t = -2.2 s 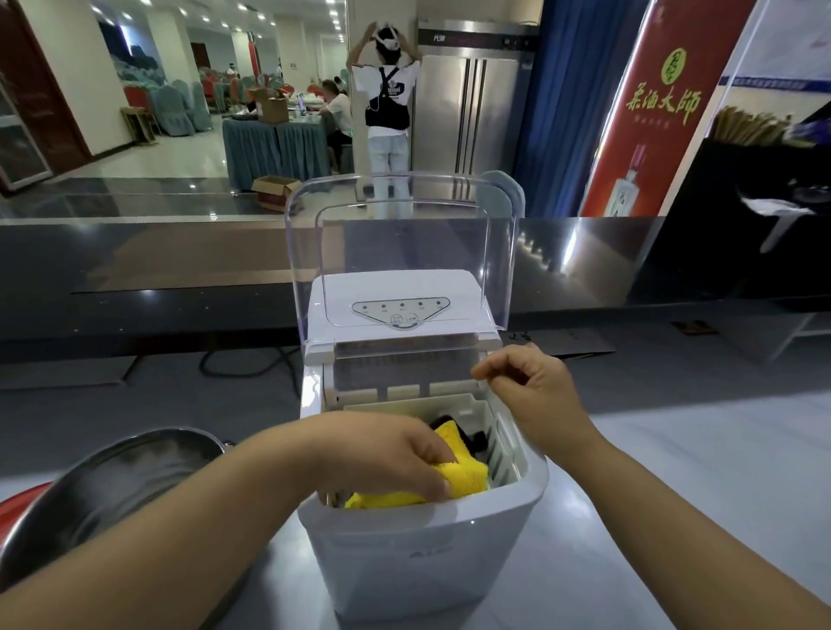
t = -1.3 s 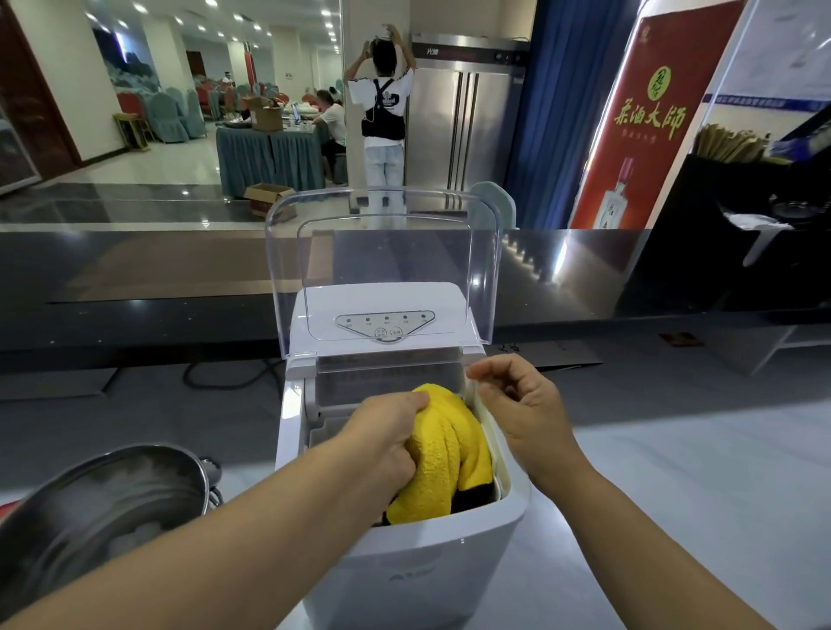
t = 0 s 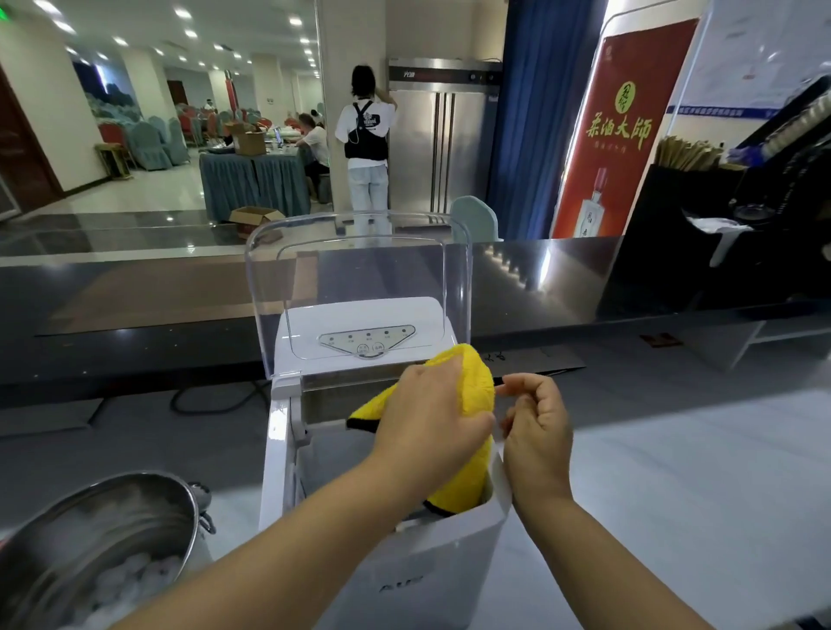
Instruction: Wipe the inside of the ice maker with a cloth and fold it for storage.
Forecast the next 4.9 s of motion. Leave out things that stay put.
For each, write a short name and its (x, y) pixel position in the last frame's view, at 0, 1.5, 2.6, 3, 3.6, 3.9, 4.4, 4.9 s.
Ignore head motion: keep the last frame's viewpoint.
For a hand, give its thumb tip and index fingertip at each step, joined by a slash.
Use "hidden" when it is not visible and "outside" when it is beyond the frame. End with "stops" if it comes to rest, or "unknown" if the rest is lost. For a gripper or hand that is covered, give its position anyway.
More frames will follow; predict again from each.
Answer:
yellow and black cloth: (457, 429) (440, 433) (351, 495) (363, 485) (357, 480) (323, 483) (381, 488) (320, 494)
left hand: (489, 405)/(470, 388) (392, 478)/(394, 454) (282, 356)/(302, 368) stops
right hand: (526, 396)/(504, 384) (487, 343)/(485, 359) (307, 439)/(323, 423) (333, 422)/(385, 416) (363, 422)/(355, 415) (327, 481)/(309, 454) (418, 441)/(412, 438) (328, 512)/(316, 499)

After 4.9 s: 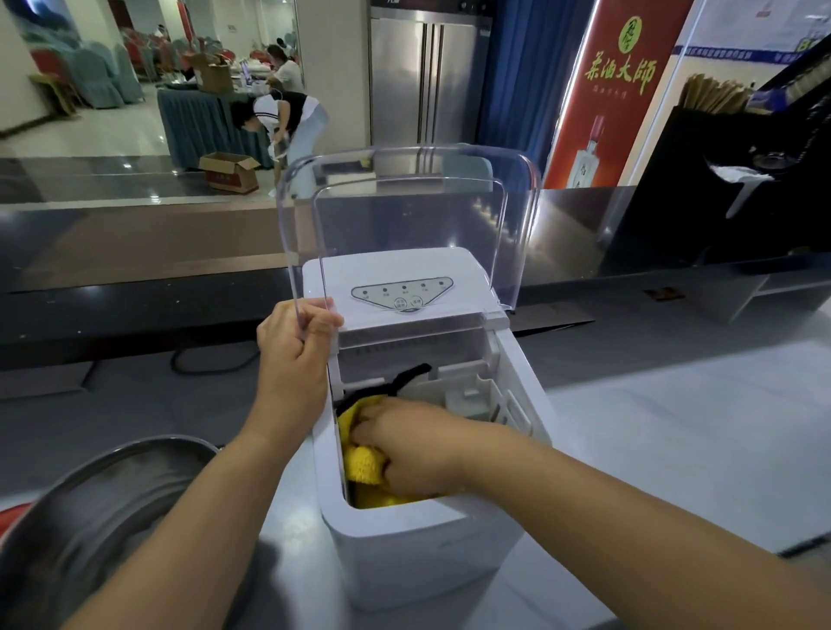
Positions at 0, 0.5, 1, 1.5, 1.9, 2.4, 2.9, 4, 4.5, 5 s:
yellow and black cloth: (367, 455) (410, 462) (379, 478) (430, 482) (458, 461) (433, 460) (413, 460) (385, 469) (396, 469) (393, 461)
right hand: (379, 472)/(363, 459) (398, 448)/(357, 434) (413, 488)/(395, 497) (456, 451)/(405, 493) (475, 415)/(434, 454) (479, 439)/(441, 428) (436, 464)/(434, 450) (383, 501)/(363, 498) (418, 484)/(366, 512) (381, 477)/(360, 470)

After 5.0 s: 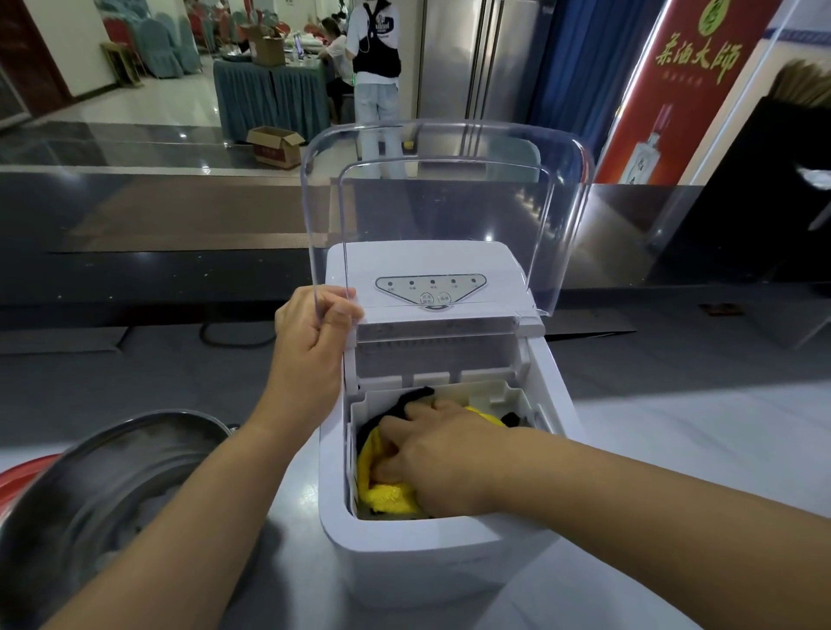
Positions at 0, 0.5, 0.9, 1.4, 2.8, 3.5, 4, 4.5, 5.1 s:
yellow and black cloth: (403, 468) (478, 452) (461, 447) (428, 457) (385, 393) (405, 413) (524, 413) outside outside
left hand: (341, 301)/(364, 318) (341, 303)/(362, 321) (342, 303)/(363, 323) (341, 302)/(362, 320) (300, 297)/(330, 290) (308, 308)/(322, 281) (322, 323)/(304, 275) outside/(822, 477) outside
right hand: (388, 483)/(368, 472) (459, 418)/(465, 425) (461, 454)/(463, 429) (451, 468)/(415, 437) (366, 311)/(350, 254) (408, 341)/(390, 298) (566, 345)/(570, 306) outside outside

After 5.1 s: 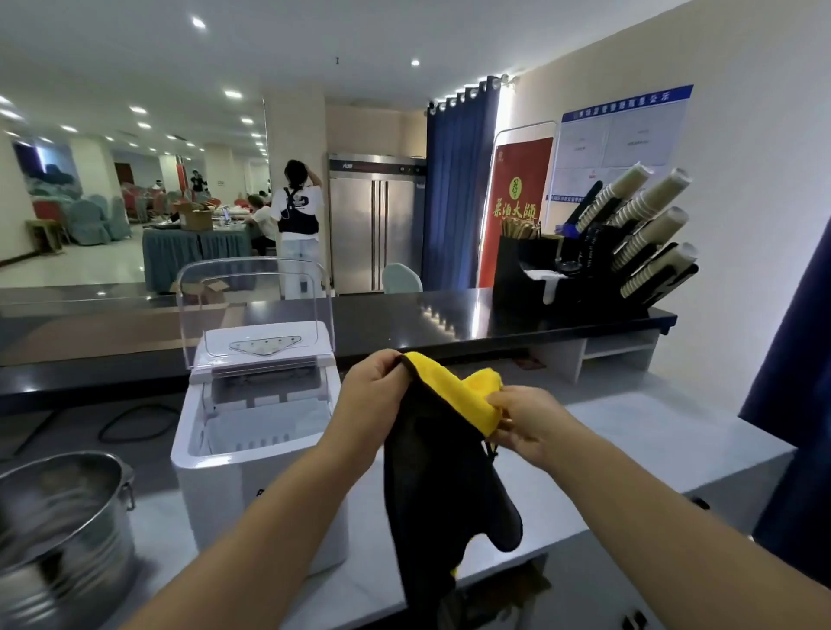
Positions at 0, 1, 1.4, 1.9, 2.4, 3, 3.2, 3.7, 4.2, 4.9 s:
yellow and black cloth: (444, 468) (490, 489) (487, 503) (465, 493) (493, 496) (488, 480) (499, 489) (459, 488) (455, 516) (437, 441)
left hand: (413, 365)/(423, 378) (448, 469)/(444, 469) (386, 526)/(390, 521) (387, 421)/(409, 427) (484, 407)/(493, 366) (509, 410)/(496, 364) (505, 401)/(483, 395) (484, 397)/(488, 386) (460, 406)/(456, 401) (414, 360)/(401, 366)
right hand: (485, 407)/(477, 397) (500, 361)/(499, 363) (536, 361)/(535, 363) (565, 407)/(554, 411) (505, 393)/(499, 380) (493, 388)/(500, 373) (498, 380)/(501, 365) (510, 440)/(487, 443) (533, 458)/(515, 467) (508, 384)/(505, 382)

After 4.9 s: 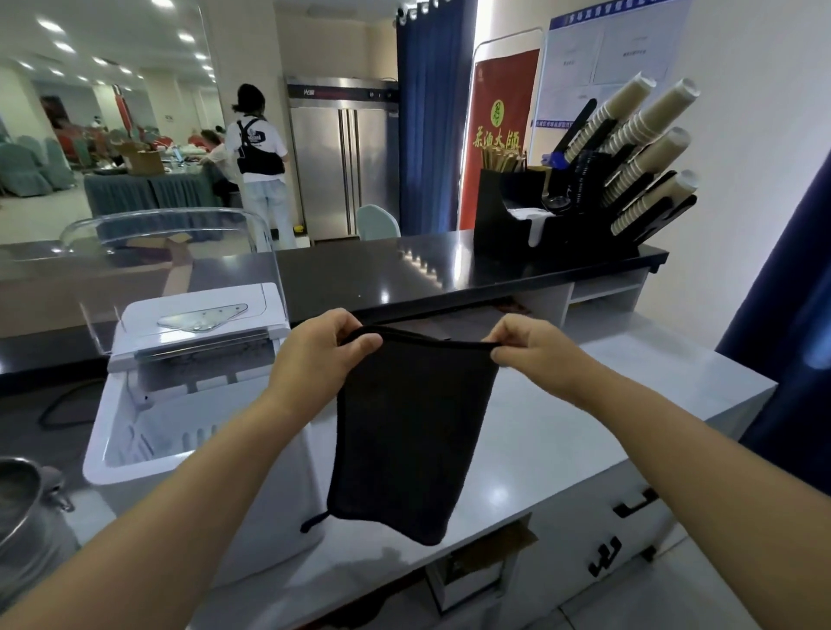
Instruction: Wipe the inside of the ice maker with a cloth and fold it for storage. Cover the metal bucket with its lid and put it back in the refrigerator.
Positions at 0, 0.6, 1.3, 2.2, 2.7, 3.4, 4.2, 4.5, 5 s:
yellow and black cloth: (409, 431) (418, 365) (425, 486) (415, 489) stops
clear ice maker lid: (175, 275) (175, 275) (175, 275) (175, 275) (175, 275) (186, 271) (205, 291) (226, 366) (215, 389)
left hand: (378, 334)/(362, 343) (387, 313)/(372, 322) (378, 473)/(377, 461) (387, 439)/(384, 430) (386, 346)/(397, 350) (96, 332)/(96, 325) (27, 343)/(64, 341) (29, 379)/(64, 368) (50, 391)/(74, 375)
right hand: (492, 355)/(488, 353) (479, 317)/(471, 308) (470, 434)/(464, 426) (455, 411)/(450, 407) (399, 365)/(393, 360) (287, 303)/(283, 291) (287, 301)/(269, 308) (283, 336)/(281, 350) (295, 339)/(281, 338)

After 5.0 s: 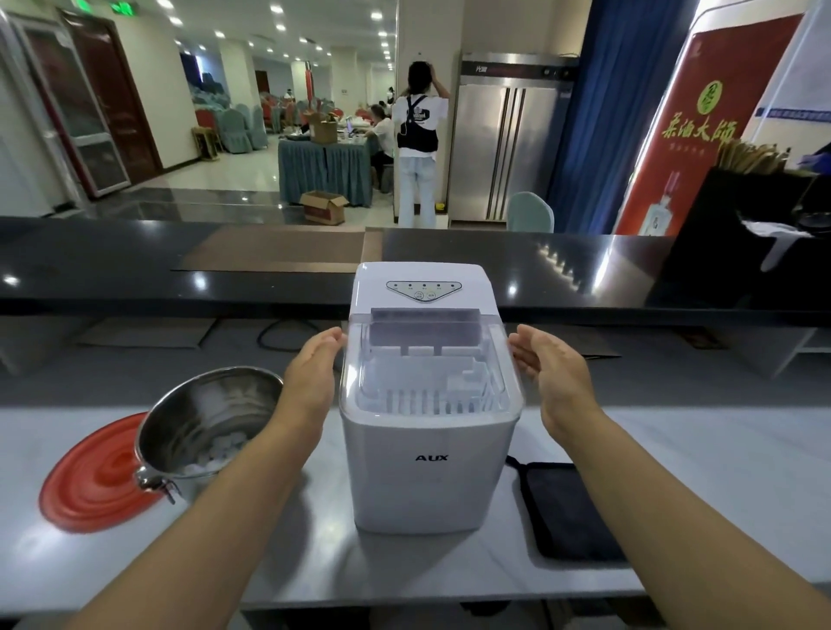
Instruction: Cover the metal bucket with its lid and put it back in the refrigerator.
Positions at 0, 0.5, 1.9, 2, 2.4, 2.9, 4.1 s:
red round bucket lid: (101, 473) (101, 473) (119, 469) (126, 469) (137, 472) (83, 431) (223, 379)
left hand: (334, 335)/(344, 324) (309, 383)/(329, 380) outside outside (17, 472)/(40, 462) outside (87, 367)/(121, 334)
right hand: (528, 335)/(513, 331) (478, 355)/(467, 341) (68, 482)/(116, 443) (85, 486)/(147, 440) (109, 479)/(161, 450) (45, 432)/(67, 425) (255, 339)/(235, 347)

